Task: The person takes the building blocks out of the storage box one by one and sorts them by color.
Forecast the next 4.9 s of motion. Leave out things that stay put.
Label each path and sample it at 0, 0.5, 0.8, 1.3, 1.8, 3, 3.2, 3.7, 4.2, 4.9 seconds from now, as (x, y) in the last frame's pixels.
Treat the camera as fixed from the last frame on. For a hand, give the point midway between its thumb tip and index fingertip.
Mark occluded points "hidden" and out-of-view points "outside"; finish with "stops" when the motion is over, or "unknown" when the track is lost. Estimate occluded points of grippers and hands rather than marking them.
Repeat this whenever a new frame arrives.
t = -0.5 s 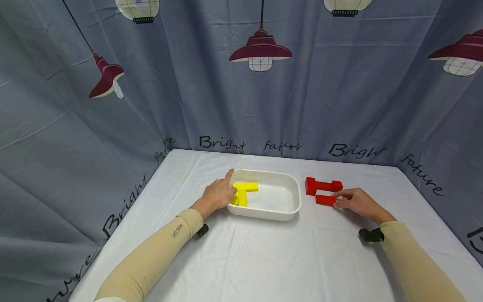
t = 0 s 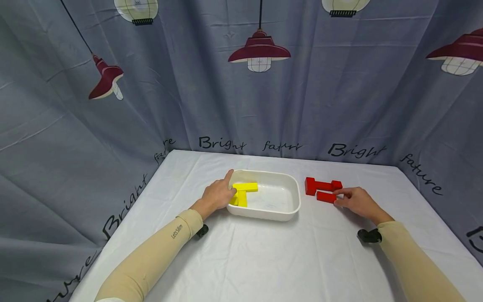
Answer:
right hand: (340, 199) (338, 198) (336, 195) (337, 193) (334, 191) (302, 179) (293, 177) (279, 179) (270, 180) (263, 185)

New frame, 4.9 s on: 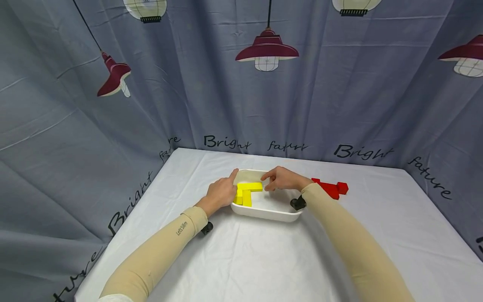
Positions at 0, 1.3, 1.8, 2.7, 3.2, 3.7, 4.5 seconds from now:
long yellow block: (249, 186) (251, 188) (251, 188) (258, 184) (266, 183) (276, 182) (302, 187)
right hand: (269, 185) (267, 191) (268, 191) (274, 184) (282, 182) (294, 181) (322, 188)

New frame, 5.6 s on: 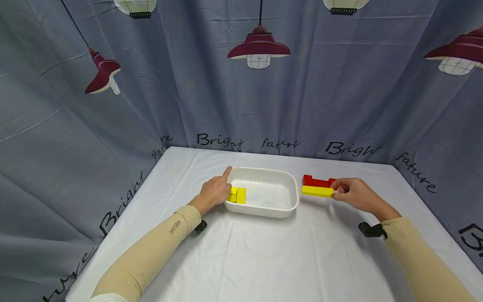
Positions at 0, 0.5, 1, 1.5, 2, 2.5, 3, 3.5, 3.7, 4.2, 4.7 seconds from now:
long yellow block: (318, 191) (319, 198) (319, 200) (319, 200) (320, 201) (319, 202) stops
right hand: (339, 194) (337, 199) (336, 203) (336, 205) (336, 206) (336, 206) (335, 205) (334, 203) (331, 198) (318, 186) (301, 180)

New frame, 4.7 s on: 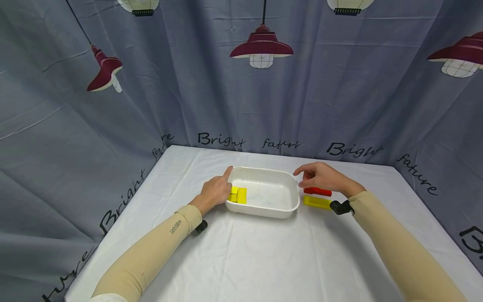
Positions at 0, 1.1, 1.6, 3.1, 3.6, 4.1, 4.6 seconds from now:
right hand: (303, 181) (273, 178) (264, 180) (250, 190) (250, 191) (250, 192) (254, 192)

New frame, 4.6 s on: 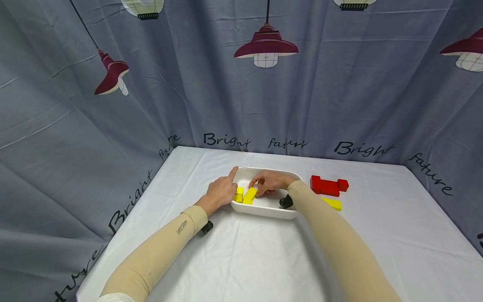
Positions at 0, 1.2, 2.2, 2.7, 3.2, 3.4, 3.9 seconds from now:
medium yellow block: (250, 195) (253, 193) (262, 186) (276, 184) (289, 184) (295, 185) (314, 188)
right hand: (259, 193) (264, 193) (274, 186) (288, 184) (302, 184) (309, 186) (327, 190)

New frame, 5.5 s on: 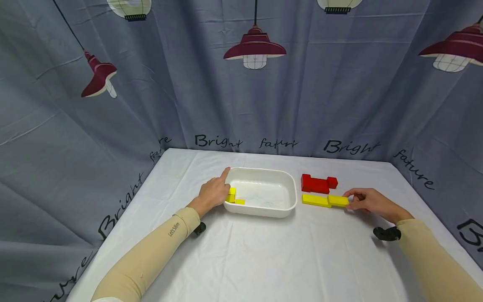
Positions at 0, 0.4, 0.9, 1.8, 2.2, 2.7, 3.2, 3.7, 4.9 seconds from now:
right hand: (350, 201) (353, 204) (351, 206) (349, 201) (341, 194) (330, 190) (316, 188) (301, 186) (268, 191)

